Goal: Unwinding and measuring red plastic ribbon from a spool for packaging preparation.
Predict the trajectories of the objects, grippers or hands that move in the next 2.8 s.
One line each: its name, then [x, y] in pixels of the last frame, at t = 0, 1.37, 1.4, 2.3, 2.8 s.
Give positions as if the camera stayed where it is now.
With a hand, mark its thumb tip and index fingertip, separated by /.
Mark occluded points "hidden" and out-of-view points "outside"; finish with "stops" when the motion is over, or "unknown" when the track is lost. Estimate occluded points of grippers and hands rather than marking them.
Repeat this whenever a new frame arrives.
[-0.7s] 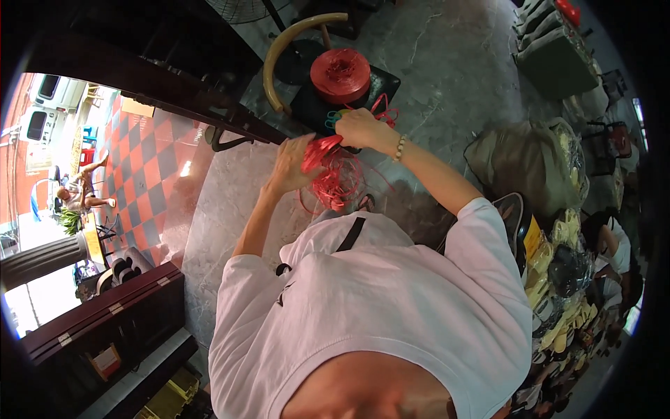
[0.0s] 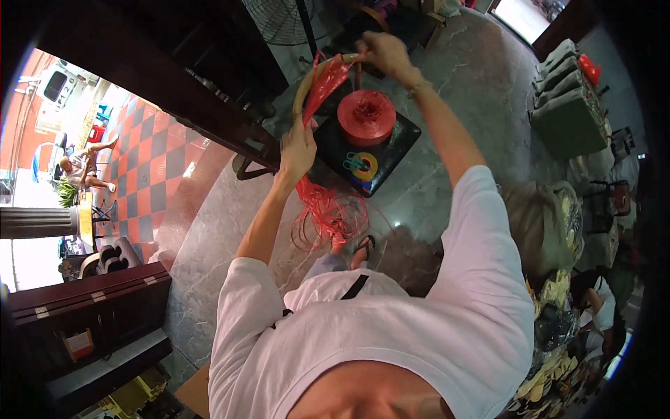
bundle of red plastic ribbon strands: [310, 131] [270, 236] [271, 238] [310, 206] [266, 189]
left hand: [309, 124]/[310, 123] [122, 259]/[132, 272] [124, 261]/[133, 274] [284, 211]/[285, 201] [162, 237]/[161, 230]
right hand: [359, 50]/[369, 45] [377, 234]/[388, 230] [381, 230]/[392, 228] [325, 208]/[338, 202] [367, 189]/[383, 191]

